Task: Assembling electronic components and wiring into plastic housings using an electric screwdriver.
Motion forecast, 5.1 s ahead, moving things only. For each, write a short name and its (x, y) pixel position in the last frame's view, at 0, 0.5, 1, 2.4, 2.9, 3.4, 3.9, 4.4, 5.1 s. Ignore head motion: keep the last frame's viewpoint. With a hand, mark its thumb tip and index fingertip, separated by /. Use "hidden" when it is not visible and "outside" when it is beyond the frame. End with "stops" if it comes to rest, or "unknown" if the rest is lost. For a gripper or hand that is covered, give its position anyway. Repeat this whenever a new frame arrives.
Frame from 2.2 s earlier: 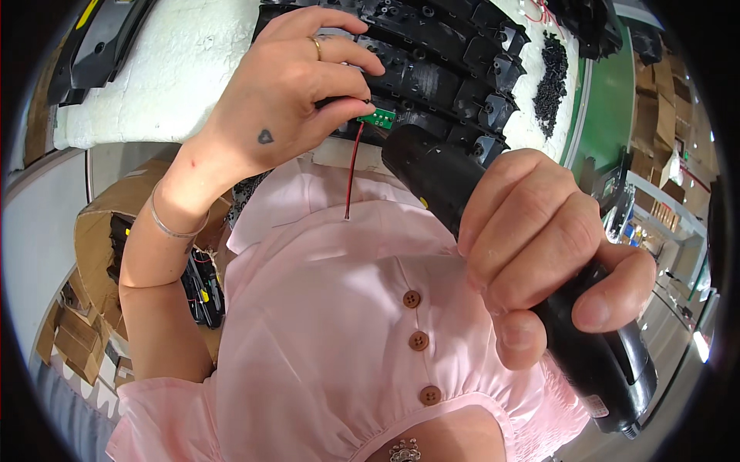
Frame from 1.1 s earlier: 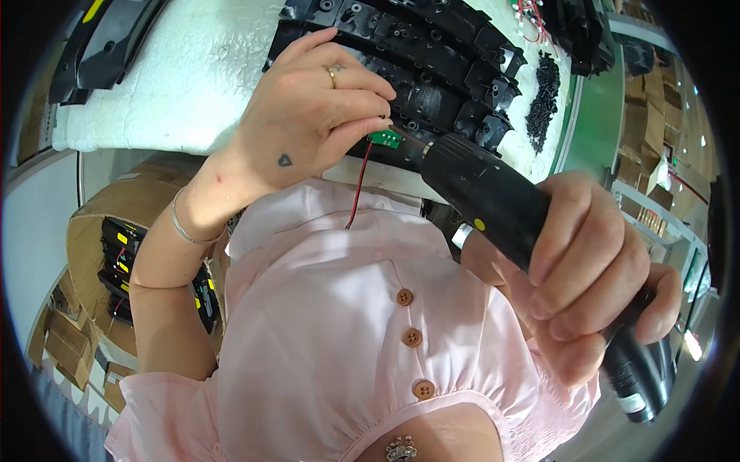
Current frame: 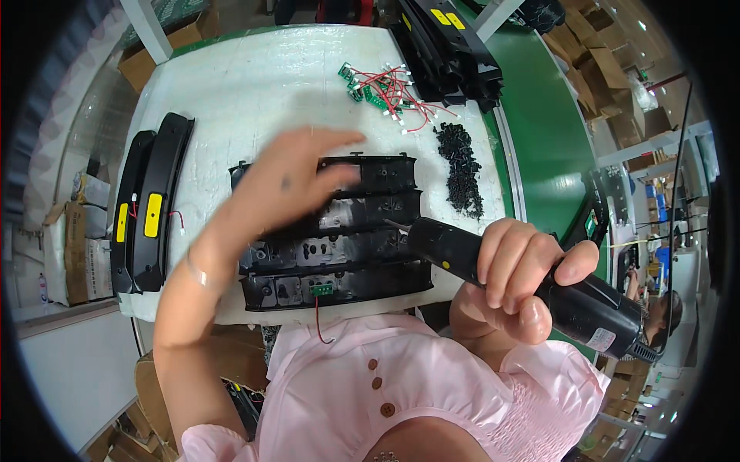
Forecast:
black electric screwdriver: (532, 277) (567, 268) (559, 267) (468, 285) (413, 305) (373, 294) (354, 325) (512, 255) (546, 225)
green circuit board with red wire: (346, 73) (338, 70) (360, 42) (304, 247) (314, 256) (313, 255) (314, 254) (318, 251) (321, 244)
left hand: (346, 172)/(354, 133) (333, 77)/(345, 71) (371, 32)/(370, 35) (297, 244)/(299, 233) (304, 259)/(306, 256) (301, 259)/(300, 260) (302, 265)/(304, 262) (305, 257)/(307, 252) (308, 248)/(315, 238)
right hand: (526, 309)/(574, 272) (567, 276)/(589, 253) (550, 275)/(582, 250) (496, 318)/(522, 273) (434, 339)/(447, 293) (383, 311)/(386, 265) (309, 333)/(322, 311) (491, 249)/(522, 218) (536, 204)/(552, 192)

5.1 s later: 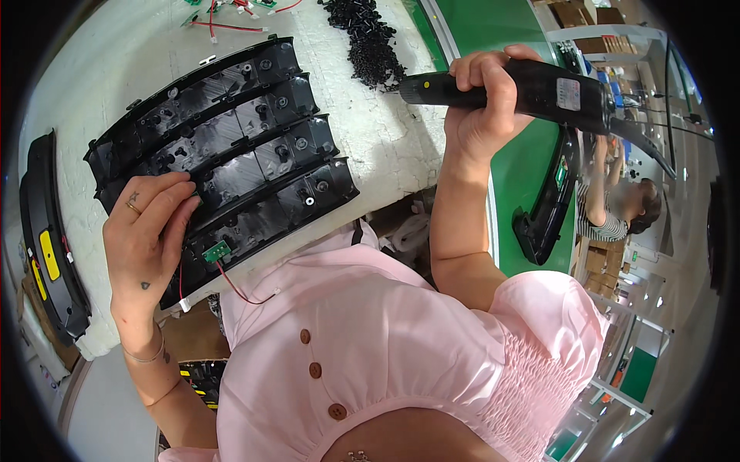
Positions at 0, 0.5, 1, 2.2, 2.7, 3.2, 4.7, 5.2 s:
black electric screwdriver: (509, 90) (512, 95) (550, 131) (316, 256) (140, 305) (121, 317) (477, 170) (437, 219)
green circuit board with red wire: (192, 192) hidden hidden (185, 209) (184, 210) (183, 212) hidden hidden
right hand: (488, 61)/(510, 46) (493, 67)/(517, 51) (570, 126)/(601, 91) (442, 344)/(491, 357) (170, 307)/(60, 285) (131, 328)/(97, 303) (550, 202)/(613, 123) (573, 347)/(674, 286)

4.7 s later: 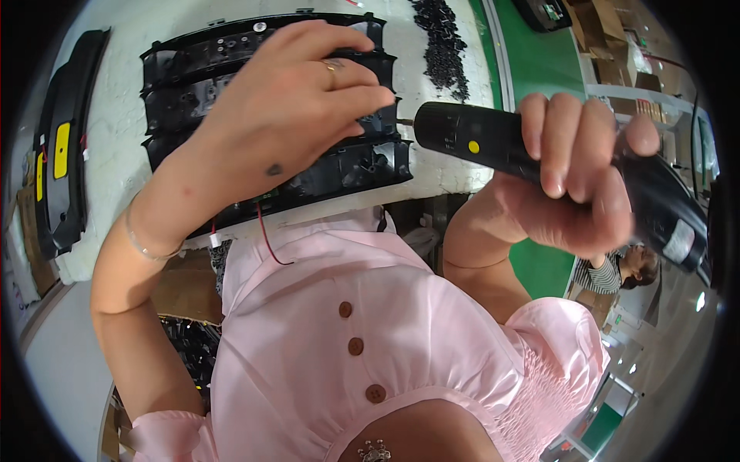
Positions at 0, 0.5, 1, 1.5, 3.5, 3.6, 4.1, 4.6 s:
black electric screwdriver: (567, 156) (554, 173) (509, 198) (250, 161) (588, 155) (590, 153) (602, 176) (599, 153)
left hand: (340, 115)/(364, 94) (332, 123)/(339, 111) (292, 124)/(302, 103) (227, 125)/(224, 114) (407, 108)/(421, 85) (405, 110)/(408, 91) (388, 125)/(384, 102) outside
right hand: (607, 191)/(652, 141) (635, 272)/(687, 217) (608, 328)/(685, 282) (277, 193)/(218, 43) (641, 189)/(673, 156) (649, 197)/(664, 161) (615, 231)/(654, 197) (604, 172)/(630, 142)

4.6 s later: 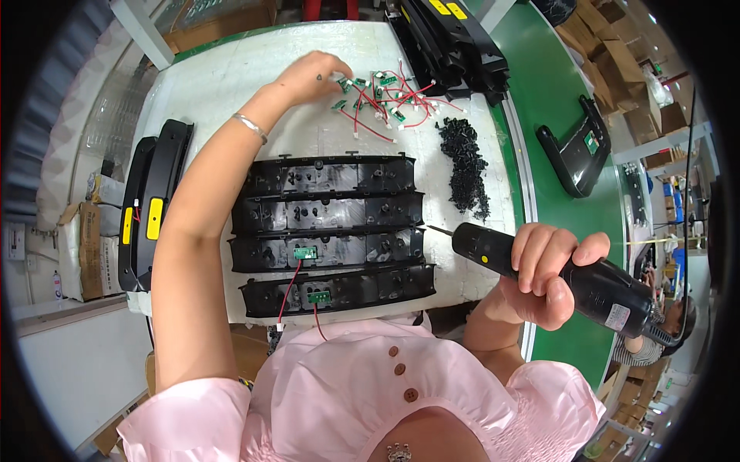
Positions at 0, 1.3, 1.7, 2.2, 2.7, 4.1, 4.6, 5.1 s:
black electric screwdriver: (555, 271) (551, 259) (537, 265) (437, 257) (392, 223) (502, 212) (545, 211) (577, 255)
green circuit board with red wire: (343, 82) (360, 57) (303, 58) (303, 213) (306, 217) (313, 213) (311, 214) hidden
left hand: (337, 85)/(349, 70) (368, 48)/(376, 42) (307, 68)/(308, 53) (303, 211)/(301, 197) (312, 214)/(308, 206) (304, 211)/(302, 204) (293, 199)/(296, 190) (446, 205)/(452, 189)
right hand: (556, 287)/(589, 252) (543, 262)/(567, 227) (536, 273)/(567, 232) (455, 266)/(461, 202) (381, 222)/(378, 152) (475, 195)/(504, 153) (540, 190)/(556, 177) (590, 249)/(615, 219)

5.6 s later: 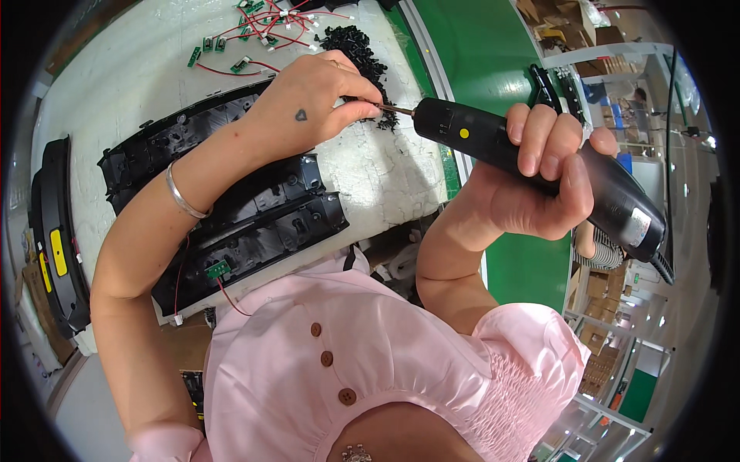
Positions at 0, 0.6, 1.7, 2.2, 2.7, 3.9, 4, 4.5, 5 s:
black electric screwdriver: (543, 152) (539, 160) (473, 200) (145, 158) (112, 193) (97, 303) (102, 307) (114, 349) (129, 355)
left hand: (371, 112)/(375, 102) (370, 110)/(373, 102) (255, 81)/(263, 73) (160, 189)/(155, 179) (175, 184)/(168, 175) (108, 198)/(124, 186) (110, 196)/(126, 187) (118, 196)/(135, 194) (116, 206)/(130, 207)
right hand: (578, 166)/(611, 127) (572, 180)/(610, 143) (529, 264)/(607, 209) (146, 155)/(100, 80) (109, 195)/(84, 136) unknown

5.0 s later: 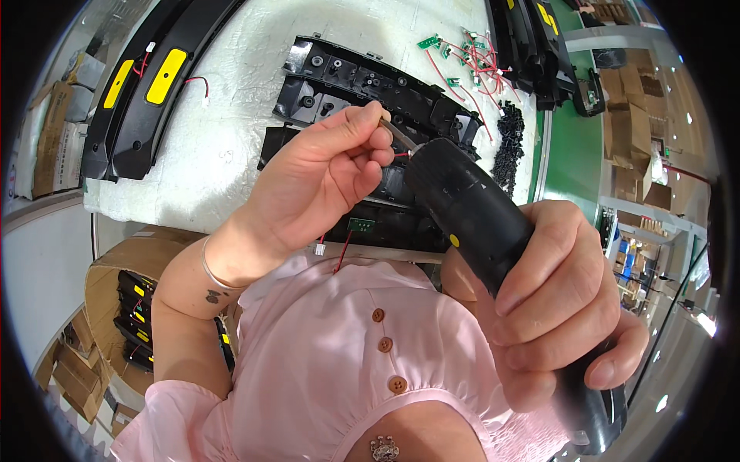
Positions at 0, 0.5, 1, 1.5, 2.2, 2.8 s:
black electric screwdriver: (520, 271) (522, 165) (496, 144) (476, 139) (588, 250) (617, 255)
left hand: (359, 103)/(379, 120) (316, 103)/(331, 95) (324, 108)/(329, 96) (324, 106)/(329, 95) (396, 127)/(412, 131) (475, 99)/(483, 89)
right hand: (520, 401)/(598, 384) (516, 171)/(561, 101) (451, 137)/(502, 93) (397, 128)/(450, 93) (608, 338)/(654, 310) (639, 307)/(660, 295)

